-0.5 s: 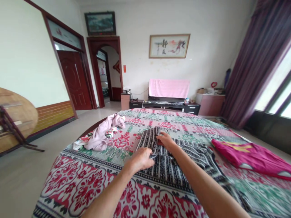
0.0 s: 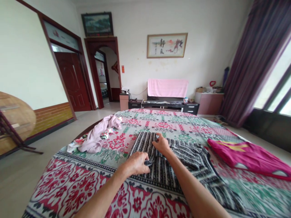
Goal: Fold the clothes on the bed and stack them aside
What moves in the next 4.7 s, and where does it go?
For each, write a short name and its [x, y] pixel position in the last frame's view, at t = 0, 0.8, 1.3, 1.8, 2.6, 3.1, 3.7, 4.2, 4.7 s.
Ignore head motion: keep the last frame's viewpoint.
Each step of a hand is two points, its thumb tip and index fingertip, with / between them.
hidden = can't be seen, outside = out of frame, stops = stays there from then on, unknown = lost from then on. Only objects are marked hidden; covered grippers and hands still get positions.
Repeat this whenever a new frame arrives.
black and white striped sweater: [170, 160] [171, 161] [170, 159] [170, 159] [172, 161] [170, 161] [171, 162] [172, 161] [164, 161]
left hand: [147, 170]/[149, 161] [136, 156]/[127, 160] [135, 162]/[129, 162] [130, 155]/[126, 155] [163, 163]/[162, 156] [149, 177]/[150, 146] [157, 180]/[159, 155] [164, 175]/[158, 150] [134, 137]/[130, 135]
right hand: [155, 142]/[156, 134] [148, 148]/[148, 141] [136, 139]/[139, 139] unknown

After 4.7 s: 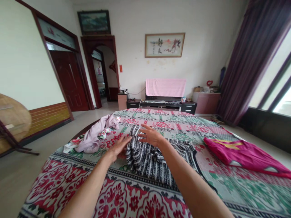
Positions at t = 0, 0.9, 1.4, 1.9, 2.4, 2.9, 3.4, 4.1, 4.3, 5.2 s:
black and white striped sweater: [161, 159] [155, 157] [155, 157] [155, 157] [157, 156] [157, 157] [165, 159] [166, 158] [166, 159] [167, 161]
left hand: [132, 136]/[128, 135] [120, 154]/[111, 158] [116, 157]/[111, 160] [114, 159]/[109, 161] [116, 159]/[109, 161] [121, 152]/[118, 151] [149, 167]/[148, 163] [150, 154]/[150, 145] [155, 162]/[152, 149] [144, 163]/[138, 165]
right hand: [141, 130]/[140, 124] [138, 132]/[136, 130] [135, 131]/[133, 129] [134, 132]/[133, 131] [124, 136]/[129, 134] [136, 126]/[136, 127] [157, 134]/[158, 135] [162, 139]/[163, 132] [164, 141]/[165, 133] [162, 140]/[163, 138]

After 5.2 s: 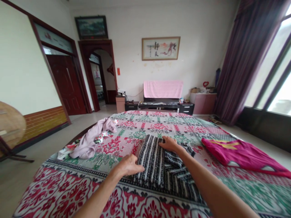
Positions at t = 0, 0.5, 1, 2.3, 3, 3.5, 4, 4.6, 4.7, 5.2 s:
black and white striped sweater: [165, 163] [163, 161] [165, 162] [165, 161] [157, 144] [154, 143] [153, 144] [152, 148] stops
left hand: [141, 167]/[136, 169] [136, 143]/[137, 139] [138, 143]/[142, 139] [148, 180]/[158, 177] unknown
right hand: [160, 143]/[161, 140] [166, 140]/[170, 142] [179, 141]/[176, 141] [193, 163]/[181, 152] [173, 131]/[174, 136] [168, 133]/[169, 136] unknown

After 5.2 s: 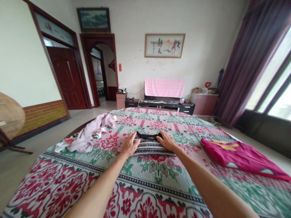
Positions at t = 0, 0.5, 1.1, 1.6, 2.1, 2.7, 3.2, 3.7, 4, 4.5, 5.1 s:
black and white striped sweater: [149, 146] [152, 145] [151, 146] [150, 145] [151, 146] [152, 147] [152, 149] [154, 151] [154, 152] [171, 141] [227, 145]
left hand: [138, 140]/[137, 133] [129, 141]/[128, 146] [131, 143]/[128, 147] [131, 143]/[129, 146] [131, 142]/[130, 144] [131, 142]/[131, 145] [133, 144]/[131, 146] [132, 144]/[132, 149] [133, 144]/[131, 150] [153, 136]/[151, 138] [210, 141]/[207, 142]
right hand: [159, 136]/[159, 131] [178, 146]/[175, 146] [174, 144]/[172, 143] [172, 144]/[172, 140] [171, 147]/[169, 147] [173, 143]/[173, 147] [169, 148]/[171, 150] [175, 149]/[176, 149] [176, 149]/[177, 149] [194, 140]/[193, 142] [251, 140]/[251, 139]

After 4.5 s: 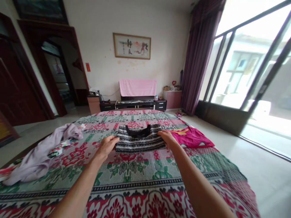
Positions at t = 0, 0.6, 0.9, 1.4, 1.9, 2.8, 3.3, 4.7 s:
black and white striped sweater: [140, 139] [182, 131] [190, 134] [186, 133] stops
light pink garment: [42, 150] [42, 150] [42, 150] [42, 150] [42, 150] [75, 137] [111, 150] [112, 151]
left hand: [120, 138]/[119, 140] [167, 131]/[166, 132] [174, 135]/[174, 134] [125, 150]/[129, 149] [88, 157]/[89, 155] [86, 136]/[87, 138] [92, 148]/[94, 147] [82, 150]/[79, 142]
right hand: [157, 134]/[157, 135] [193, 125]/[193, 123] [201, 122]/[202, 119] [150, 143]/[144, 142] [135, 143]/[132, 144] [136, 141]/[133, 142] [135, 140]/[133, 141] [133, 144]/[130, 140]

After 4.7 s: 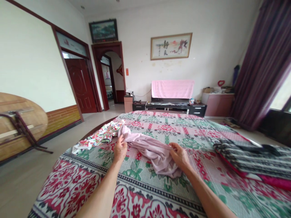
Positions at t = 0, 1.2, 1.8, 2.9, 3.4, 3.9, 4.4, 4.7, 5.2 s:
light pink garment: [150, 151] [155, 149] [155, 147] [146, 154] [143, 152] [152, 149] [158, 156] [156, 155] [157, 149]
left hand: [124, 142]/[123, 135] [134, 147]/[136, 137] [130, 142]/[132, 144] [116, 142]/[117, 140] [123, 145]/[119, 136] [111, 129]/[106, 123] [130, 144]/[134, 138] [129, 151]/[132, 143] [127, 140]/[125, 133]

